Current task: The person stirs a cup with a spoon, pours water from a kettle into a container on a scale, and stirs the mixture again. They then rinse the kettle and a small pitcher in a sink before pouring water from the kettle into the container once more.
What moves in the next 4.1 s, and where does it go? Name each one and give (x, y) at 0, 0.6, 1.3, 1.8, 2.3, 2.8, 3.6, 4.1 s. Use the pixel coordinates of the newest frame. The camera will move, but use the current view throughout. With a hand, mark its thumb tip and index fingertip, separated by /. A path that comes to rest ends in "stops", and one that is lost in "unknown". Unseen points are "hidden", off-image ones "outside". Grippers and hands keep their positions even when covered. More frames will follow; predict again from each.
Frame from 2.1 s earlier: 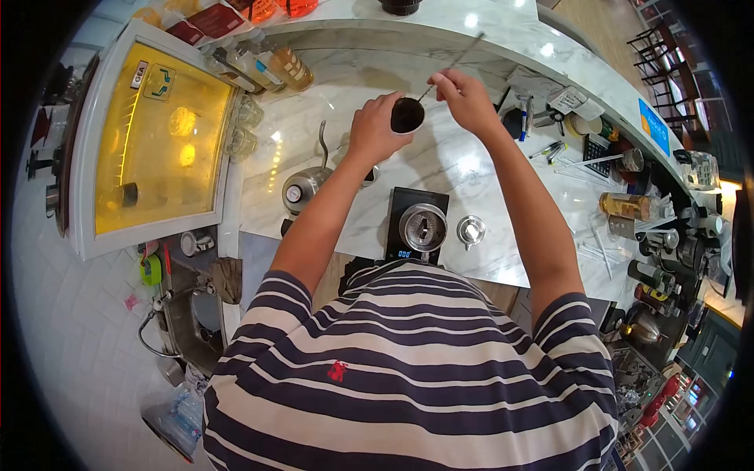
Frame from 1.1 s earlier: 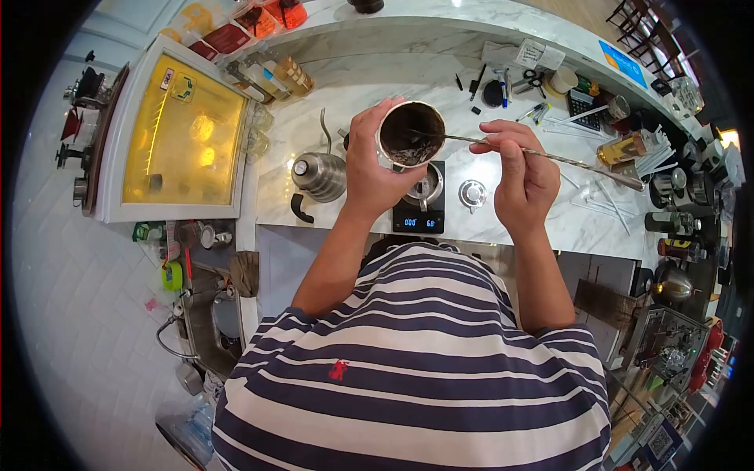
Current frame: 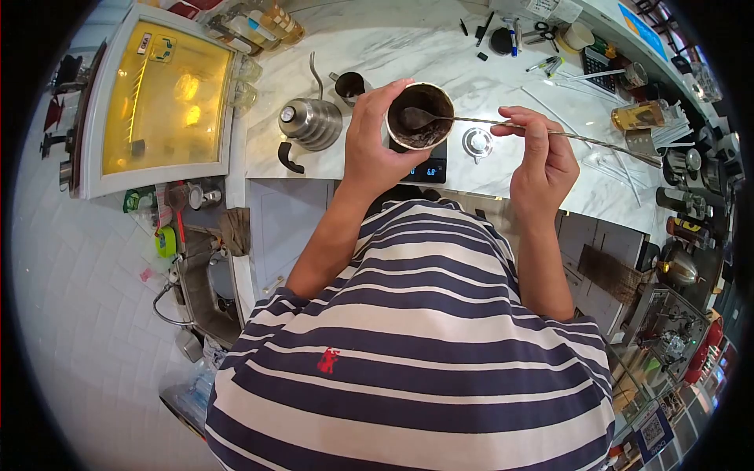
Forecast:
white paper cup of coffee grounds: (418, 118) (378, 113) (352, 125) (368, 132) (332, 139) (324, 142) (330, 139) (333, 138)
long metal bar spoon: (536, 130) (544, 120) (517, 126) (500, 170) (422, 169) (399, 172) (511, 160) (500, 154)
left hand: (429, 141)/(402, 82) (398, 132)/(353, 84) (377, 141)/(326, 101) (385, 154)/(333, 97) (343, 157)/(303, 104) (337, 166)/(305, 112) unknown
right hand: (532, 120)/(509, 117) (569, 117)/(541, 113) (531, 127)/(511, 118) (503, 160)/(481, 149) (389, 150)/(384, 151) (372, 157)/(365, 154) (533, 165)/(514, 157) (516, 161)/(504, 149)

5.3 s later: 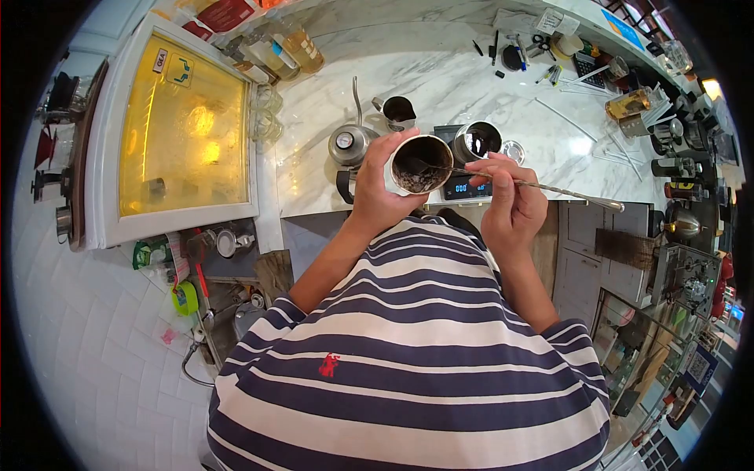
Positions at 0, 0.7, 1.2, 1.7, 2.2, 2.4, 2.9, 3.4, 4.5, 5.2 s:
white paper cup of coffee grounds: (419, 165) (426, 170) (426, 170) (425, 168) (437, 159) (442, 158) (437, 164) (438, 166) (430, 179) (433, 137)
long metal bar spoon: (518, 183) (528, 174) (561, 172) (561, 172) (582, 183) (569, 197) (534, 198) (535, 199) (562, 160) (596, 146)
left hand: (424, 188)/(397, 132) (428, 193)/(410, 133) (429, 192)/(416, 134) (429, 189)/(412, 129) (444, 182)/(424, 121) (449, 181)/(428, 118) (444, 190)/(420, 127) (444, 192)/(420, 128) (437, 200)/(417, 141) (447, 162)/(408, 98)
right hand: (497, 170)/(482, 168) (551, 165)/(533, 168) (563, 165)/(551, 161) (558, 164)/(546, 157) (590, 181)/(579, 177) (575, 194)/(560, 187) (511, 185)/(504, 182) (518, 184)/(503, 182) (556, 160)/(541, 152) (610, 149)/(590, 140)

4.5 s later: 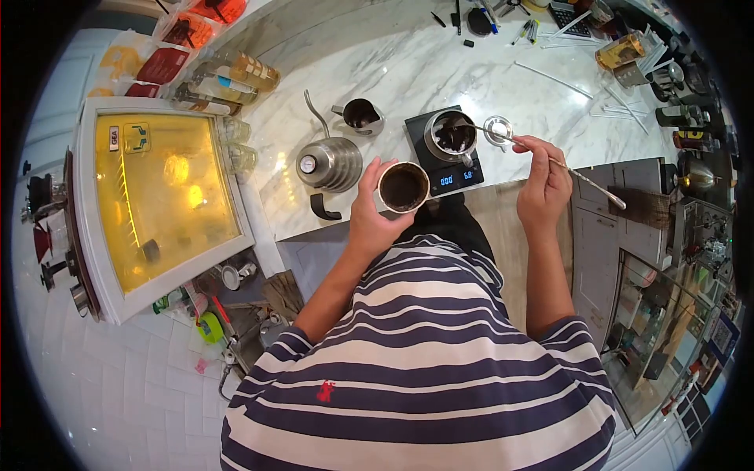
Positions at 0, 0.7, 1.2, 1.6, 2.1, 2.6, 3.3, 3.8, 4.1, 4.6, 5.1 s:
white paper cup of coffee grounds: (402, 188) (390, 149) (406, 57) (408, 46) (398, 45) stops
long metal bar spoon: (542, 154) (579, 146) outside outside outside outside stops
steel gooseneck kettle: (328, 165) (328, 165) (328, 165) (328, 165) (328, 165) (328, 165) (328, 165) (328, 165) (328, 165) (327, 171) (357, 196)
left hand: (414, 209)/(375, 154) (410, 172)/(347, 116) (423, 80)/(376, 21) (422, 58)/(384, 24) (413, 58)/(372, 30) (384, 96)/(338, 88) (379, 155)/(349, 148) (308, 184)/(278, 175) (258, 208)/(245, 204) (274, 205)/(263, 195) (289, 200)/(277, 189)
right hand: (538, 147)/(519, 140) (601, 137)/(573, 127) outside/(429, 9) outside/(415, 8) (397, 3)/(402, 9) (392, 13)/(395, 15) (411, 16)/(412, 19) (461, 33)/(454, 37) (360, 172)/(360, 171) (323, 189)/(327, 200) (372, 216)/(372, 222)

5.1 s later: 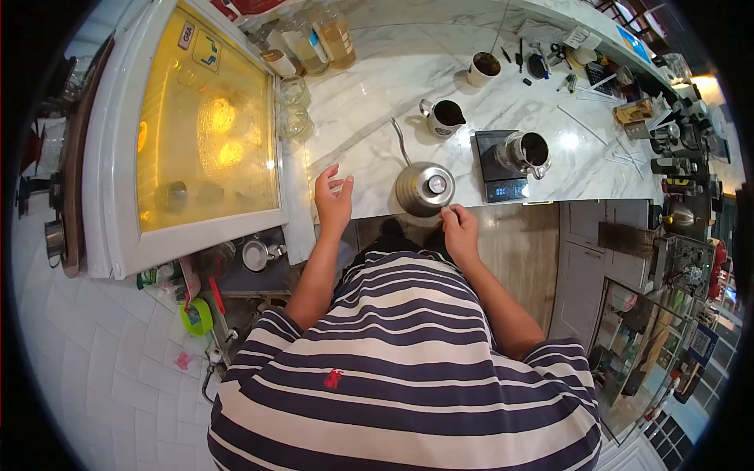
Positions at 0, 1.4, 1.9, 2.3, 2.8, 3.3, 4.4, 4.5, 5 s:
steel gooseneck kettle: (425, 190) (592, 223) (596, 217) (598, 213) (603, 221) stops
left hand: (351, 179)/(337, 166) (421, 169)/(408, 153) stops
right hand: (443, 209)/(439, 216) (617, 245)/(617, 245) (619, 231)/(620, 229) (623, 226)/(624, 226) (627, 235)/(627, 235) stops

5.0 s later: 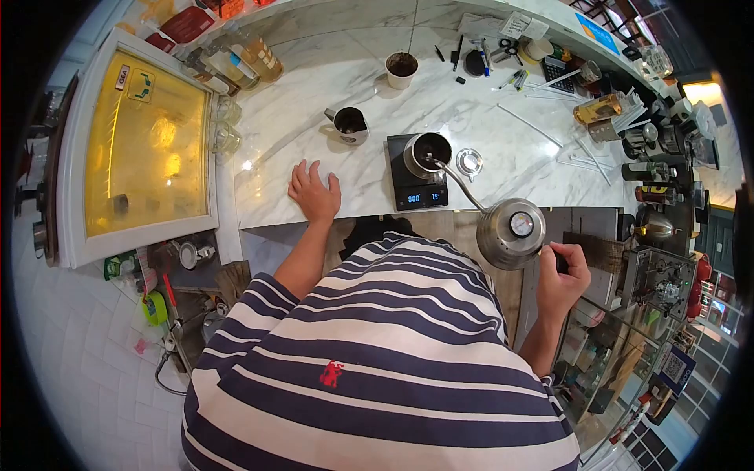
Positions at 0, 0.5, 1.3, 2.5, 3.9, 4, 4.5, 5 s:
steel gooseneck kettle: (511, 233) (522, 229) (527, 228) (527, 233) (530, 228) (529, 231) (536, 226) (530, 232)
right hand: (547, 247)/(550, 246) (556, 242)/(559, 241) (562, 240)/(564, 240) (566, 245)/(568, 244) stops

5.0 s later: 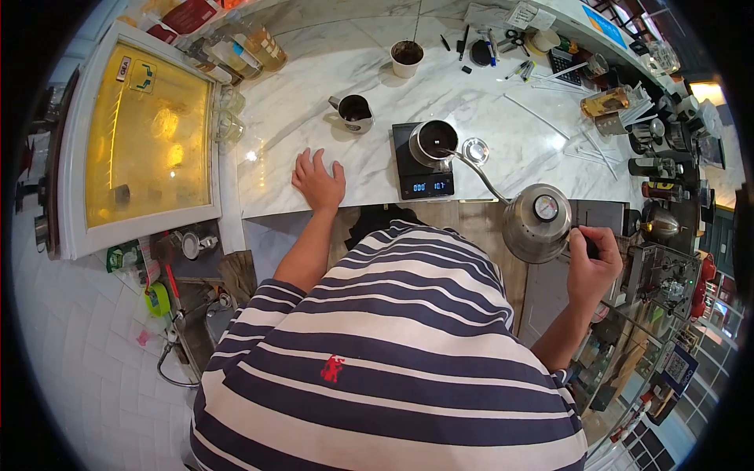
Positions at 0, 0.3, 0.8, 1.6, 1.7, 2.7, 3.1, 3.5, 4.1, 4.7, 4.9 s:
steel gooseneck kettle: (537, 223) (540, 216) (532, 216) (531, 212) (533, 210) (530, 203) (532, 207) (517, 206) (479, 226) (365, 207) (349, 192)
right hand: (577, 231)/(579, 231) (577, 225)/(580, 225) (570, 222)/(572, 223) (567, 219)/(569, 218) (570, 218)/(571, 218) (567, 211)/(570, 211) (569, 215)/(573, 214) (561, 214)/(571, 211) (528, 247)/(538, 253) (400, 220)/(412, 222) (380, 200)/(395, 198)

